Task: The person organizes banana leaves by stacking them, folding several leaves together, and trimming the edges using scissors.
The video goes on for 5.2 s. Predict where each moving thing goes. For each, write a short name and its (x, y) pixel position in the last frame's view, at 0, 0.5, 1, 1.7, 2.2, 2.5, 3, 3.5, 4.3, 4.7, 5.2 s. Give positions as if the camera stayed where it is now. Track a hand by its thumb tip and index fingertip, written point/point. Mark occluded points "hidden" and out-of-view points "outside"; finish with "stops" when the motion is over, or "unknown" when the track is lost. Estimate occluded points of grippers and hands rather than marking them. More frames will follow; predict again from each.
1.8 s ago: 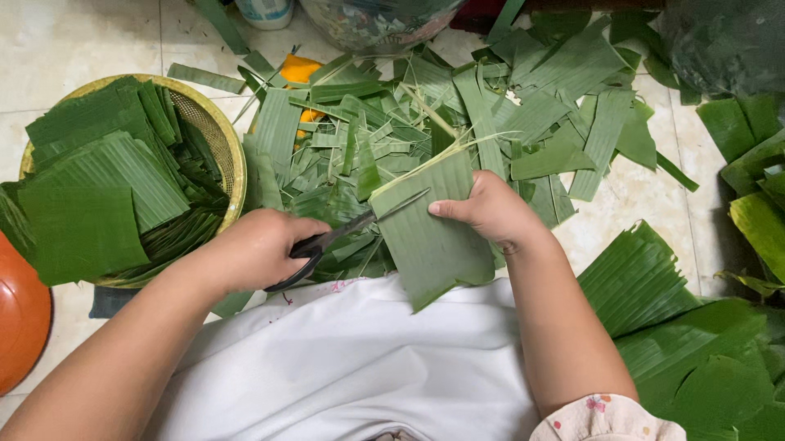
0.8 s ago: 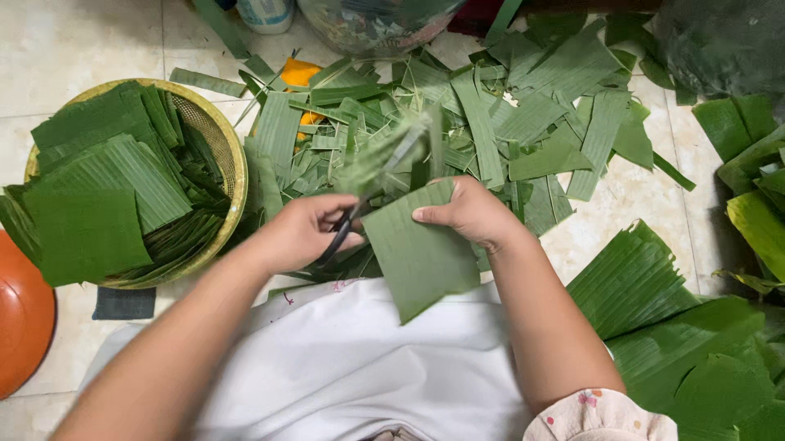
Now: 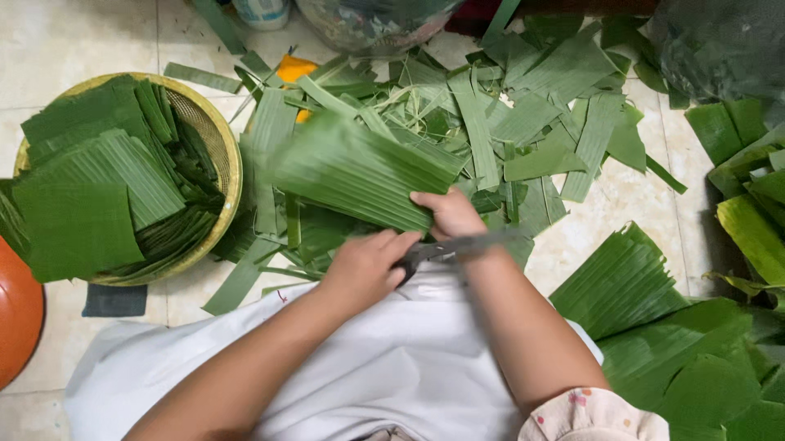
black-handled scissors: (435, 251) (358, 259) (350, 256) (354, 251) (356, 247) (351, 242) (360, 254) (358, 244) (359, 243) (355, 231) (336, 223)
stack of trimmed banana leaf squares: (362, 174) (388, 191) (389, 194) (391, 208) (394, 206) (413, 205) (450, 163) (432, 173) (423, 191) (425, 198) (375, 223)
left hand: (407, 266)/(420, 238) (364, 284)/(366, 278) (359, 281)/(361, 269) (363, 271)/(366, 262) (365, 270)/(368, 260) (363, 262)/(363, 246) (357, 295)/(361, 238) (363, 280)/(354, 235) (364, 276)/(363, 238) (361, 267)/(358, 232) (339, 227)/(321, 203)
right hand: (415, 196)/(423, 190) (448, 206)/(447, 189) (450, 211)/(447, 193) (440, 220)/(435, 200) (441, 219)/(436, 198) (452, 217)/(448, 197) (483, 199)/(484, 173) (466, 204)/(466, 177) (456, 211)/(452, 184) (455, 216)/(450, 187) (412, 228)/(405, 207)

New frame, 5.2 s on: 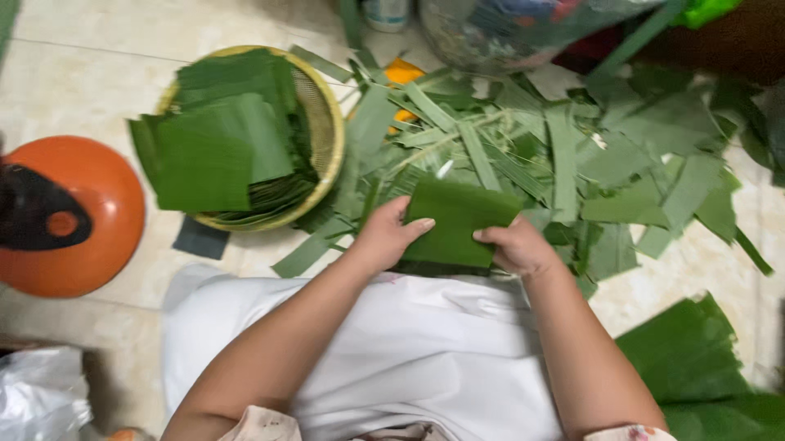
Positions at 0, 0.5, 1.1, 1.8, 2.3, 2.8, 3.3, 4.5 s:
stack of trimmed banana leaf squares: (456, 224) (205, 166) (233, 150) (224, 147) (233, 150) stops
left hand: (432, 218)/(414, 193) (174, 157)/(175, 158) (198, 149)/(189, 152) (198, 178)/(189, 169) (212, 202)/(179, 192) (184, 181)/(179, 173) (131, 218)/(136, 230) (594, 382)/(602, 367)
right hand: (484, 240)/(482, 218) (477, 242)/(467, 212) (409, 245)/(407, 217) (267, 193)/(253, 160) (293, 232)/(282, 188) (668, 417)/(703, 399) outside (662, 430)/(690, 418)

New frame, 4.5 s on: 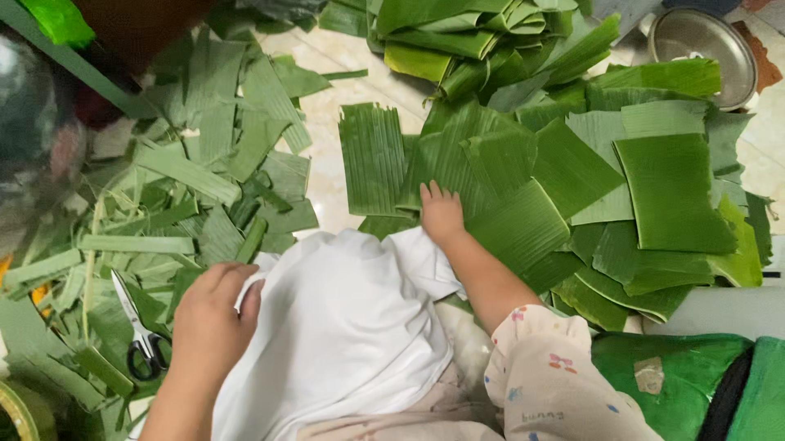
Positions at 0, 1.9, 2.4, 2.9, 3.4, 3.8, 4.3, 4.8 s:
bunch of pale banana leaf pieces: hidden (173, 242) (205, 235) (168, 216) (172, 218) (165, 221) (122, 217) (172, 211)
long banana leaf: hidden hidden outside outside outside outside outside (40, 361)
right hand: (425, 211)/(424, 187) (174, 310)/(149, 286) (181, 243)/(175, 234) (183, 211)/(194, 204) (179, 213)/(185, 208) (196, 181)/(193, 190) (251, 119)/(287, 107) (190, 209)/(199, 206)

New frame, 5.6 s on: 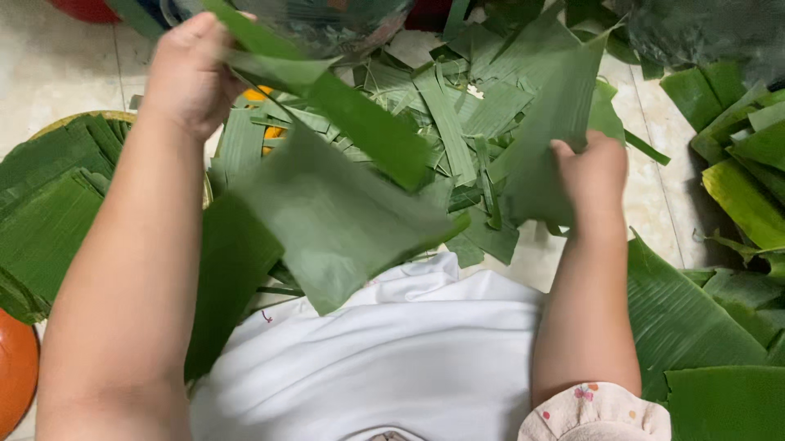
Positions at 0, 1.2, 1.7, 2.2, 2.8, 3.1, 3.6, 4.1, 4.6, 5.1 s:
bunch of pale banana leaf pieces: (552, 135) (554, 143) (561, 151) (483, 179) (588, 147) (469, 164) (482, 182) (490, 178) (481, 126) (430, 169)
long banana leaf: (325, 202) (389, 182) (392, 172) (364, 218) (400, 193) (380, 214) (376, 218) (363, 189) (394, 185) (379, 183)
left hand: (241, 27)/(250, 26) (367, 84)/(341, 102) (396, 108)/(385, 113) (387, 147)/(382, 143) (407, 119)/(406, 117) (432, 137)/(431, 133) (396, 123)/(388, 115) (388, 124)/(374, 128) (370, 104)/(359, 108) (407, 113)/(392, 120)
right hand: (555, 142)/(566, 138) (593, 126)/(592, 151) (537, 144)/(519, 140) (500, 177)/(506, 177) (618, 157)/(597, 138) (496, 172)/(493, 174) (504, 172)/(510, 175) (510, 175)/(514, 174) (485, 151)/(501, 172) (464, 147)/(456, 161)

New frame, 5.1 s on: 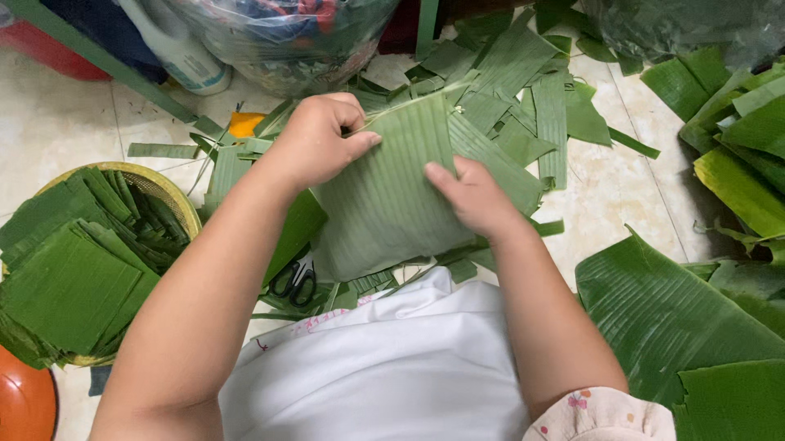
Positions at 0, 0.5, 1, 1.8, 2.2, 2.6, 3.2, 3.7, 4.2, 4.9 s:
bunch of pale banana leaf pieces: (399, 190) (400, 184) (377, 199) (410, 185) (386, 220) (414, 174) (398, 178) (458, 206) (419, 244) (362, 249)
long banana leaf: (350, 208) (338, 210) (338, 205) (311, 229) (355, 215) (336, 196) (316, 191) (199, 125) (306, 209) (349, 243)
left hand: (370, 140)/(355, 147) (358, 149)/(378, 117) (344, 133)/(344, 98) (336, 128)/(316, 133) (402, 139)/(382, 140) (344, 153)/(346, 153) (325, 129)/(323, 132) (147, 38)/(151, 42) (341, 111)/(364, 117) (375, 141)/(377, 92)
right hand: (431, 165)/(426, 180) (441, 170)/(445, 166) (415, 183)/(415, 181) (421, 179)/(414, 183) (397, 183)/(387, 183) (428, 170)/(432, 166) (417, 186)/(419, 183) (463, 190)/(473, 192) (401, 192)/(392, 185) (377, 181)/(362, 194)

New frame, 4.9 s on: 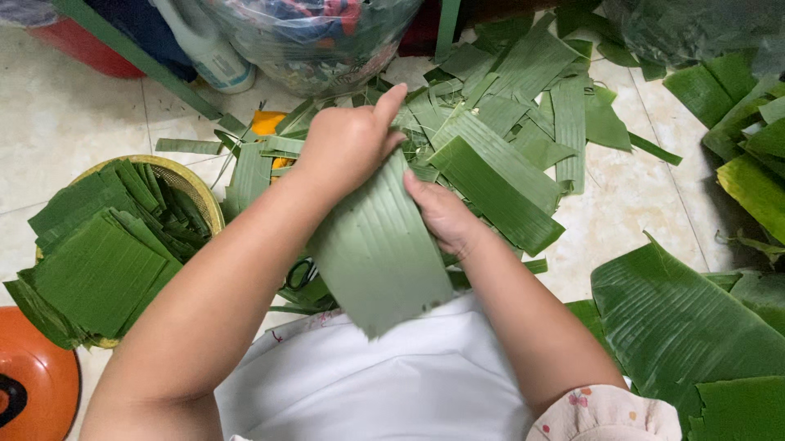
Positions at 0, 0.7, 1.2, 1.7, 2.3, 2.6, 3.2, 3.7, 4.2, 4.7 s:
bunch of pale banana leaf pieces: (380, 245) (394, 218) (377, 256) (386, 217) (389, 205) (392, 199) (395, 204) (416, 201) (438, 203) (451, 197)
long banana leaf: (368, 239) (302, 142) (226, 32) hidden hidden hidden hidden hidden hidden hidden
thin banana leaf strip: hidden hidden hidden hidden hidden hidden hidden (307, 217) (130, 193) (134, 147)
left hand: (397, 140)/(401, 92) (314, 227)/(319, 240) (198, 35)/(187, 28) (341, 164)/(340, 157) (343, 190)/(346, 189) (340, 191)/(341, 194) (343, 207)/(342, 212) (245, 180)/(250, 185) (101, 200)/(108, 202) (117, 182)/(132, 164)
right hand: (397, 180)/(382, 192) (419, 197)/(427, 197) (398, 225)/(391, 221) (395, 185)/(392, 192) (403, 173)/(414, 175) (402, 173)/(413, 175) (408, 175)/(414, 178) (428, 186)/(429, 185) (449, 185)/(452, 183) (456, 178)/(466, 174)

